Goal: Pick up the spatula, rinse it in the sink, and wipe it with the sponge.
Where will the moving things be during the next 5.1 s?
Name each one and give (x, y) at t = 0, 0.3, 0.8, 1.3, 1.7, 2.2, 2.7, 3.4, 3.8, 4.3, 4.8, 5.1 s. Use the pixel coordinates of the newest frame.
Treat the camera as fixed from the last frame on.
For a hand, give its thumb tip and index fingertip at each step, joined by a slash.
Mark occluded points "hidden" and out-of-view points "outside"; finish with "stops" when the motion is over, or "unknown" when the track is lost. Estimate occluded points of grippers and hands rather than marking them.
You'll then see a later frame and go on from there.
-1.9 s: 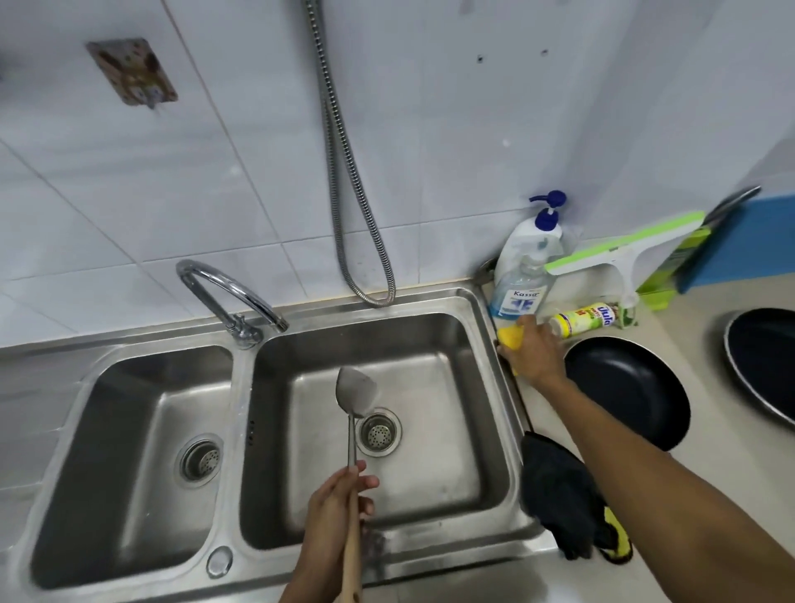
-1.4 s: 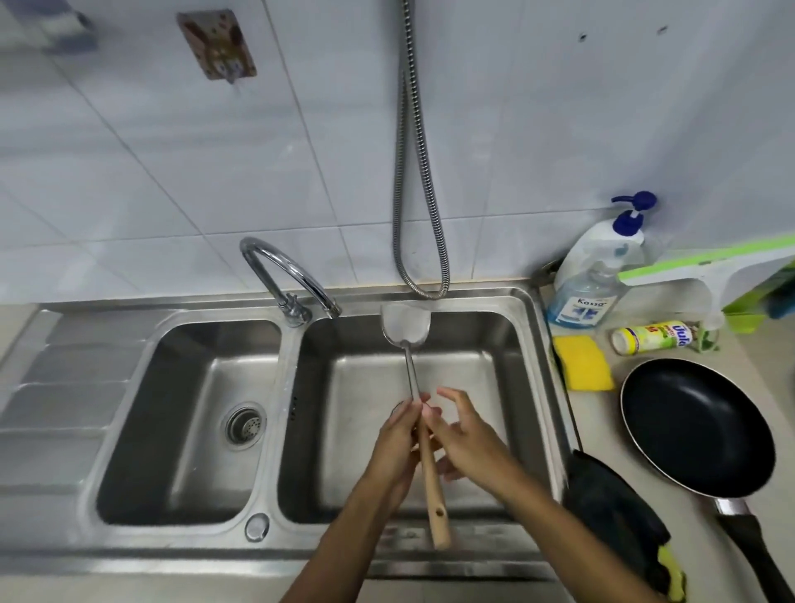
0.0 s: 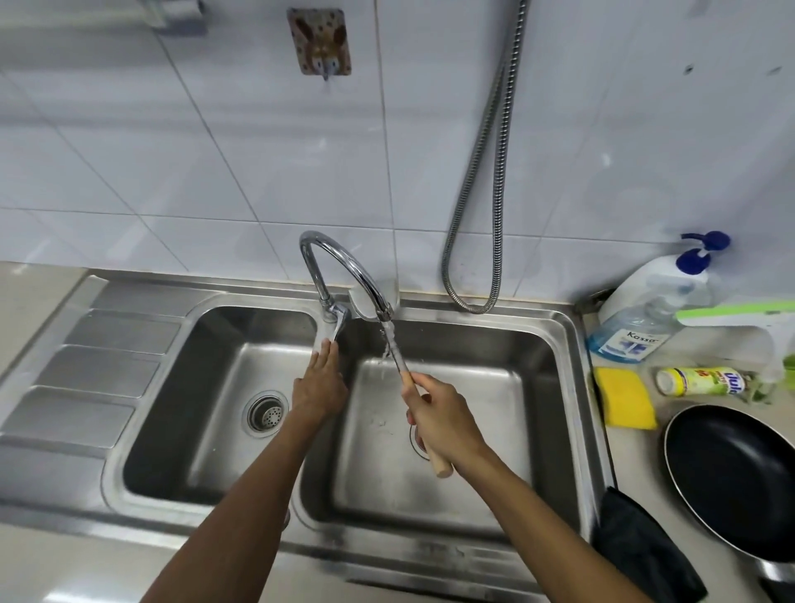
metal spatula with wooden handle: (399, 358) (399, 356) (416, 419) (437, 428) (447, 432) (452, 445) (456, 431) (459, 409) (450, 474) (449, 457) (477, 455) (506, 464)
black and yellow cloth: (648, 551) (648, 551) (648, 551) (648, 551) (648, 551) (648, 551) (648, 551) (648, 551) (648, 551) (662, 591) (617, 523) (500, 392)
chrome faucet handle: (337, 322) (337, 322) (337, 324) (337, 324) (337, 324) (335, 326) (332, 305) stops
left hand: (338, 374)/(332, 340) (338, 377)/(333, 341) (340, 377)/(332, 342) (339, 378)/(332, 343) (339, 379)/(331, 344) (332, 361)/(329, 351) (348, 304)/(341, 287) (404, 439)/(408, 437) (450, 486)/(470, 502) (456, 469)/(469, 480) (473, 469)/(487, 488) (504, 478)/(508, 506)
right hand: (406, 382)/(396, 379) (409, 380)/(398, 372) (425, 450)/(418, 428) (447, 468)/(437, 452) (467, 493)/(458, 444) (480, 522)/(463, 471) (466, 484)/(467, 447) (471, 466)/(466, 431) (459, 510)/(455, 501) (613, 547)/(620, 518) (606, 507)/(601, 482) (494, 397)/(489, 372)

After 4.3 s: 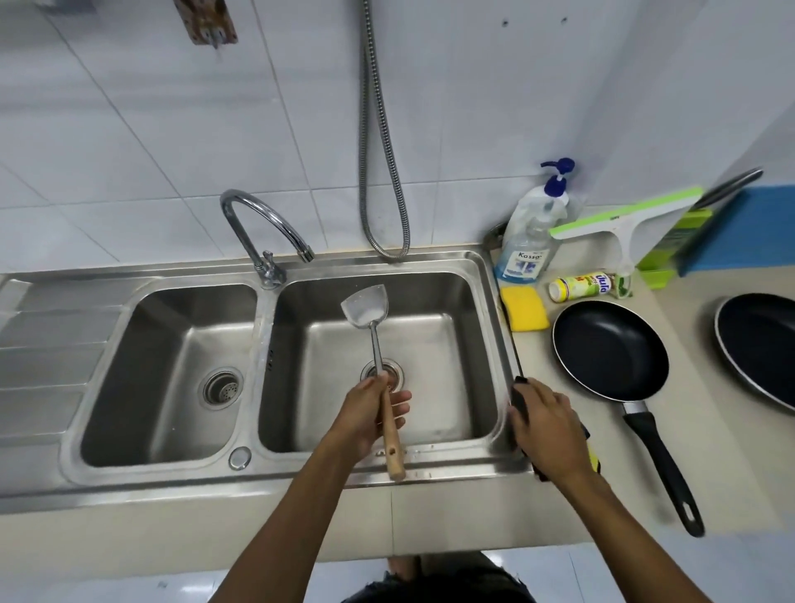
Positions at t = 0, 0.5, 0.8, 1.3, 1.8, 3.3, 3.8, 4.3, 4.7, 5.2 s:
metal spatula with wooden handle: (379, 368) (400, 359) (416, 352) (400, 332) (413, 338) (413, 334) (389, 327) (393, 321) (360, 333) (405, 377)
black and yellow cloth: (547, 429) (500, 390) (404, 312) (416, 273) (442, 276) (433, 272) (384, 322) (441, 257) (476, 336) (550, 440)
left hand: (385, 376)/(399, 384) (397, 370)/(411, 384) (414, 361)/(422, 385) (400, 340)/(407, 356) (412, 354)/(415, 351) (412, 363)/(410, 370) (390, 337)/(389, 345) (382, 359)/(383, 351) (344, 377)/(347, 368) (400, 407)/(405, 393)
right hand: (514, 411)/(520, 392) (502, 379)/(499, 362) (410, 313)/(405, 296) (392, 291)/(383, 271) (462, 225)/(459, 240) (428, 238)/(427, 249) (377, 299)/(370, 277) (444, 223)/(445, 228) (472, 298)/(478, 304) (547, 464)/(549, 439)

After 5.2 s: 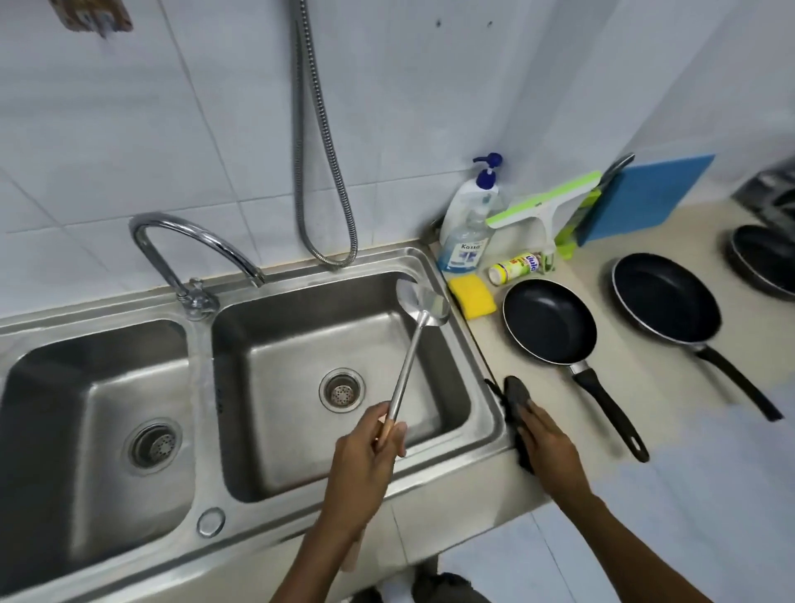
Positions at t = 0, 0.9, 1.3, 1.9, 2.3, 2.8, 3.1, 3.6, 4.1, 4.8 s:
metal spatula with wooden handle: (400, 392) (490, 417) (466, 394) (576, 403) (741, 345) outside outside outside outside outside
black and yellow cloth: (517, 413) (508, 354) (546, 406) (550, 415) (550, 415) hidden hidden hidden hidden hidden
left hand: (403, 424)/(402, 407) (493, 475)/(479, 448) (477, 406)/(481, 395) (594, 417)/(585, 405) (764, 373)/(694, 332) outside outside outside outside outside
right hand: (525, 436)/(521, 413) (521, 329)/(515, 328) (531, 407)/(517, 389) (635, 494)/(615, 449) outside/(792, 386) outside outside outside outside outside

